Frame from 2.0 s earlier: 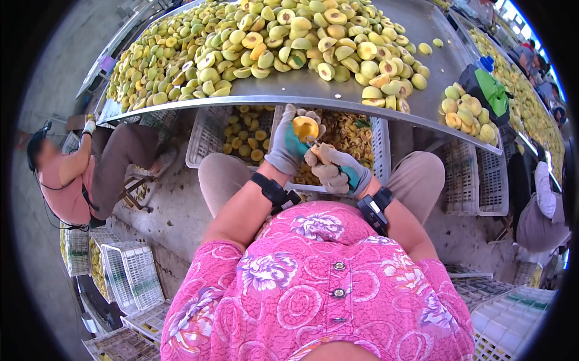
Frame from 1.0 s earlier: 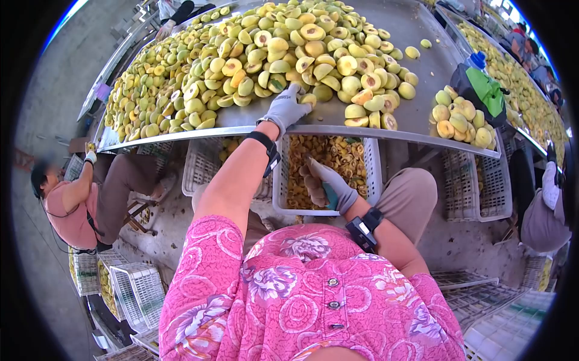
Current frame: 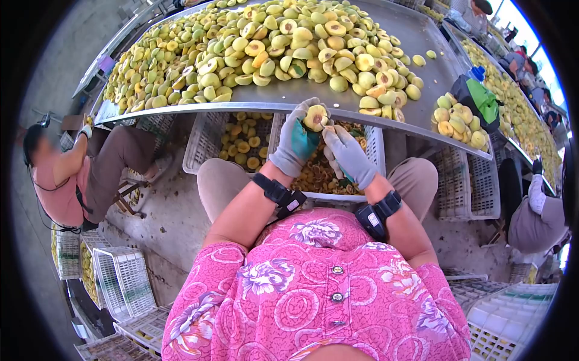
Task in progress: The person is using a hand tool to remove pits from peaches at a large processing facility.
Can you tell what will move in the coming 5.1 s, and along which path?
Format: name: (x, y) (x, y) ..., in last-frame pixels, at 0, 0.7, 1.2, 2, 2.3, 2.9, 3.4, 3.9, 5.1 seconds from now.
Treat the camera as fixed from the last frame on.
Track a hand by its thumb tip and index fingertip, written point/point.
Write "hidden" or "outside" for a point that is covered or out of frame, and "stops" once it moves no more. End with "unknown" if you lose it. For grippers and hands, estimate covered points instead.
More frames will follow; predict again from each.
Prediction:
small metal pitting tool: (326, 127) (326, 128) (327, 134) (324, 148) (325, 153) (321, 142) (320, 141) (323, 146) (329, 148)
yellow-green peach half: (316, 117) (319, 123) (323, 125) (324, 140) (322, 148) (321, 130) (321, 130) (326, 135) hidden
left hand: (301, 104)/(314, 98) (311, 115)/(322, 105) (305, 107)/(325, 109) (325, 115)/(332, 131) (328, 127)/(322, 137) (307, 106)/(325, 117) (308, 102)/(326, 119) (318, 103)/(331, 125) (253, 96)/(257, 100)
right hand: (326, 130)/(323, 137) (327, 130)/(321, 139) (327, 140)/(334, 139) (324, 154)/(326, 146) (324, 159)/(327, 153) (320, 143)/(314, 150) (319, 140)/(314, 146) (326, 142)/(321, 158) (331, 141)/(322, 151)

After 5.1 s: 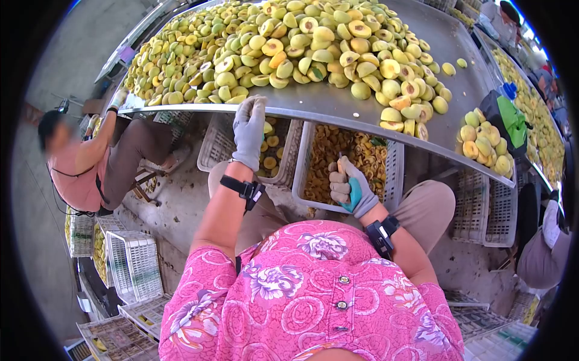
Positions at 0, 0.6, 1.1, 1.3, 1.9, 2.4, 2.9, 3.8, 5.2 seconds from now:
small metal pitting tool: (341, 160) (325, 154) (332, 152) (340, 136) (338, 146) (329, 156) (323, 166) (337, 161) (335, 144)
yellow-green peach half: (279, 80) (281, 71) (299, 84) (313, 101) (332, 135) (330, 142) (331, 151) (273, 131) hidden
yellow-green peach half: hidden hidden (313, 88) (313, 88) (313, 88) (313, 88) (313, 88) (313, 88) (333, 134)
left hand: (263, 100)/(269, 103) (289, 78)/(268, 68) (293, 75)/(297, 71) (299, 85)/(311, 84) (335, 127)/(342, 118) (312, 111)/(333, 124) (326, 117)/(339, 141) (270, 95)/(276, 97) (318, 113)/(334, 114)
right hand: (345, 152)/(333, 162) (331, 152)/(321, 166) (332, 153)/(328, 163) (340, 147)/(336, 153) (338, 148)/(335, 152) (328, 159)/(327, 169) (329, 163)/(324, 178) (347, 156)/(334, 168) (336, 146)/(333, 156)

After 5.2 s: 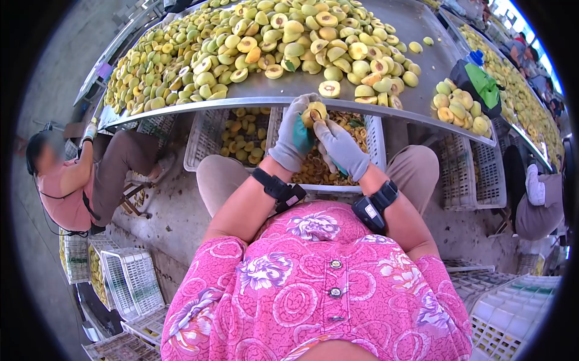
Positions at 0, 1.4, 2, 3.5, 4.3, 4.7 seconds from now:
small metal pitting tool: (317, 120) (326, 140) (361, 129) (305, 127) (304, 133) (306, 140)
yellow-green peach half: (329, 88) (329, 88) (335, 89) (298, 122) (304, 124) (309, 130)
left hand: (298, 96)/(313, 95) (249, 77)/(254, 78) (336, 89)/(329, 73) (291, 112)/(301, 106) (285, 97)/(307, 109) (301, 97)/(317, 119)
right hand: (318, 121)/(316, 131) (329, 136)/(320, 148) (363, 126)/(357, 133) (305, 131)/(305, 137) (305, 137)/(304, 147) (309, 140)/(307, 155)

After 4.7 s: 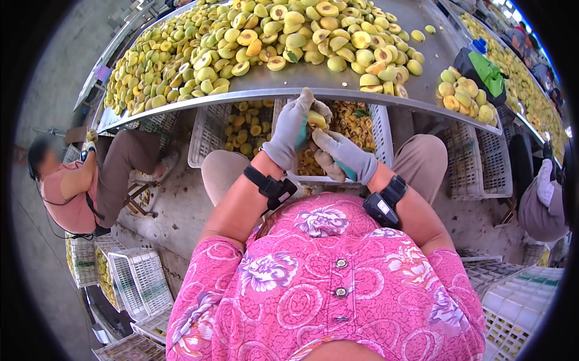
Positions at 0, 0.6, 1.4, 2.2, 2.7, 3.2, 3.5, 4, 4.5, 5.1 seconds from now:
small metal pitting tool: (313, 131) (319, 138) (336, 126) (339, 125) (335, 105) (328, 108) (324, 123) (317, 122) (318, 134) (321, 141)
yellow peach half: (369, 80) (369, 80) (369, 80) (338, 69) (325, 90) (326, 102) (325, 114) (317, 113) (322, 124) (323, 129)
left hand: (306, 87)/(323, 109) (318, 96)/(330, 118) (258, 79)/(256, 76) (331, 58)/(338, 56) (309, 81)/(322, 74) (312, 88)/(326, 86) (313, 89)/(328, 96) (301, 84)/(321, 97) (319, 93)/(329, 118) (327, 101)/(333, 124)
right hand: (316, 130)/(314, 146) (324, 132)/(318, 151) (340, 122)/(331, 131) (340, 121)/(332, 135) (336, 111)/(335, 118) (328, 112)/(329, 115) (325, 126)/(329, 124) (323, 122)/(319, 134) (322, 131)/(317, 148) (326, 134)/(322, 154)

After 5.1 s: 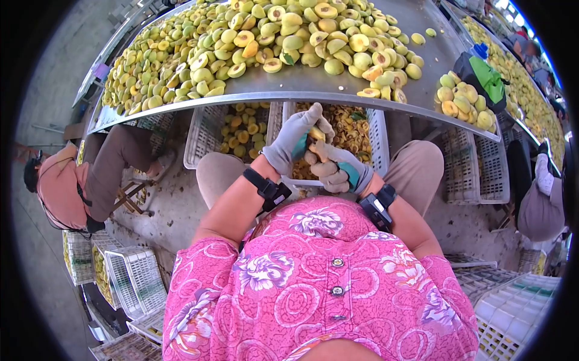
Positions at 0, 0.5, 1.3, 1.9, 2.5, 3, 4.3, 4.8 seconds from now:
small metal pitting tool: (314, 147) (311, 141) (330, 135) (343, 129) (326, 113) (320, 120) (317, 152) (322, 150)
yellow peach half: (317, 134) (301, 128) hidden hidden hidden hidden hidden hidden
yellow-orange peach half: (369, 93) (369, 93) (372, 89) (336, 70) (320, 107) (317, 112) hidden hidden
left hand: (322, 106)/(328, 130) (285, 101)/(303, 113) (377, 94)/(360, 77) (341, 62)/(339, 60) (304, 89)/(319, 87) (302, 85)/(324, 96) (245, 70)/(240, 67) (279, 71)/(267, 57)
right hand: (320, 140)/(315, 161) (321, 137)/(312, 154) (335, 132)/(329, 149) (338, 127)/(332, 137) (326, 118)/(322, 123) (322, 123)/(319, 133) (318, 148)/(320, 165) (319, 147)/(320, 164)

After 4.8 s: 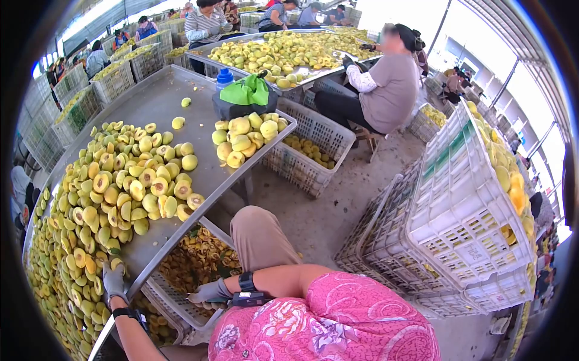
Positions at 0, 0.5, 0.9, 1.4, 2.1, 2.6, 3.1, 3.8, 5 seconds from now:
small metal pitting tool: (191, 297) (186, 262) (162, 279) (165, 287) (171, 302) (181, 310) (184, 292) (173, 292) (160, 287)
yellow-green peach half: (116, 264) (143, 243) (154, 274) (157, 283) (164, 294) (171, 302) (134, 320) hidden hidden
yellow peach half: hidden hidden hidden hidden hidden hidden hidden (108, 250) (155, 282)
left hand: (118, 264)/(103, 257) (116, 268)/(121, 252) (136, 271)/(141, 259) (137, 277)/(148, 269) (134, 278)/(161, 280) (147, 284)/(173, 291) (114, 305)/(120, 299) (105, 245)/(101, 240) (138, 282)/(139, 271)
right hand: (187, 298)/(201, 305) (177, 286)/(187, 295) (163, 283)/(167, 287) (166, 292)/(168, 292) (170, 302)/(182, 307) (176, 303)/(187, 315) (181, 289)/(185, 303) (173, 290)/(180, 302) (162, 290)/(167, 293)

